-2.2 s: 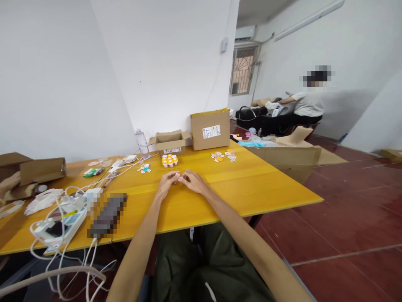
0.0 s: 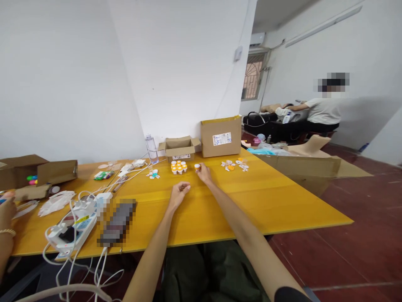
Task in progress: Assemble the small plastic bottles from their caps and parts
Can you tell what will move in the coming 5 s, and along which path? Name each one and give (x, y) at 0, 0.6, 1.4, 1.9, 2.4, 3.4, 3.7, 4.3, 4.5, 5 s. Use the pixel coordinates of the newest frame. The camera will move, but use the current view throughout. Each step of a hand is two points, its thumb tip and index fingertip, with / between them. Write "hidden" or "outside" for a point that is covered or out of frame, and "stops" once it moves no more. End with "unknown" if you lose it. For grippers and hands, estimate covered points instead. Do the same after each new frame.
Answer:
small white and orange plastic bottle: (197, 168) (185, 163) stops
handful of small white plastic parts: (227, 164) (227, 164) (227, 164) (227, 164) (227, 164) (222, 165) (216, 171) (192, 190) (189, 193) (191, 193)
left hand: (191, 187)/(190, 185) (190, 187)/(189, 186) (189, 190)/(191, 188) (191, 189)/(191, 188) (191, 189)/(191, 188) (194, 183)/(193, 185) (194, 181)/(192, 180) (188, 179)/(189, 178) (188, 183)/(189, 181) (189, 188)/(190, 182)
right hand: (196, 171)/(194, 166) (186, 168)/(181, 164) (203, 185)/(198, 179) (226, 174)/(229, 170) (223, 166)/(228, 162) (215, 167)/(216, 166) (209, 174)/(209, 172) (185, 195)/(184, 192) (183, 197)/(180, 192) (187, 196)/(188, 189)

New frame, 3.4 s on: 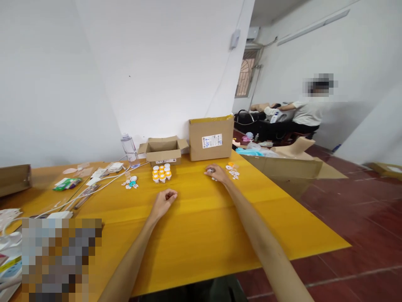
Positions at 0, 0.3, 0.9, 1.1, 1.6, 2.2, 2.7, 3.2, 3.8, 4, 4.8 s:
orange plastic cap: (220, 176) (220, 176) (220, 176) (220, 176) (220, 176) (220, 176) (183, 209) (183, 207) (184, 205) (184, 203) hidden
round white plastic base: hidden hidden hidden hidden hidden (170, 208) (167, 200) hidden hidden hidden hidden
handful of small white plastic parts: (210, 171) (203, 179) (174, 205) (171, 209) (172, 210) (176, 210) stops
left hand: (178, 196)/(177, 196) (177, 193)/(176, 190) (171, 191)/(172, 189) (170, 197)/(172, 193) (171, 202)/(174, 193) (170, 207)/(175, 206) (165, 204)/(171, 200) (168, 208)/(174, 209) (177, 219)/(179, 221) (176, 218)/(178, 221) (173, 215)/(177, 217)
right hand: (203, 173)/(204, 171) (196, 182)/(196, 179) (166, 211)/(166, 206) (164, 214)/(161, 207) (168, 213)/(169, 203) (184, 192)/(185, 192) (178, 210)/(178, 211) (180, 207)/(178, 211) (182, 207)/(180, 209) (182, 207)/(179, 209) (176, 217)/(174, 221)

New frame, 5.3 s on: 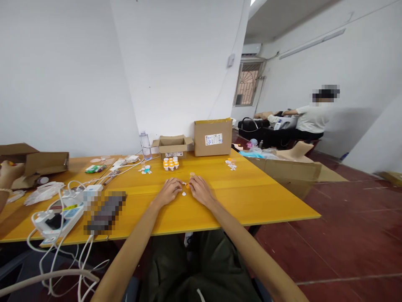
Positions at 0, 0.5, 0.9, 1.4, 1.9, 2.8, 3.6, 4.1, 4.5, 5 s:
round white plastic base: hidden hidden hidden (176, 182) (175, 184) (175, 184) (177, 184) (182, 188) (183, 192) (183, 193)
left hand: (180, 189)/(181, 193) (181, 190)/(182, 192) (181, 189)/(182, 193) (176, 184)/(180, 185) (174, 186)/(179, 186) (176, 185)/(179, 183) (176, 185)/(177, 186) (183, 189)/(184, 187) (183, 195)/(185, 192) (182, 193)/(185, 187)

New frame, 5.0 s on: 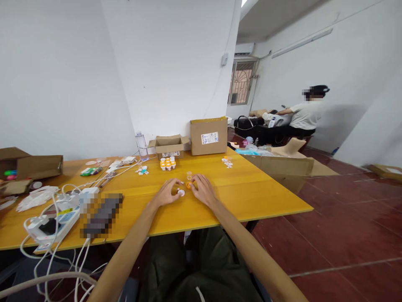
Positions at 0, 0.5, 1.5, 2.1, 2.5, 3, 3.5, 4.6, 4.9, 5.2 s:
left hand: (180, 193)/(182, 186) (174, 190)/(178, 190) (172, 188)/(176, 188) (179, 189)/(180, 192) stops
right hand: (191, 184)/(189, 184) (189, 186)/(187, 187) (190, 187)/(187, 187) (188, 189)/(187, 189) (187, 190)/(187, 191) (186, 190)/(186, 191) (186, 190)/(186, 192) (185, 191)/(185, 192) (184, 191)/(184, 192) (181, 191)/(180, 192)

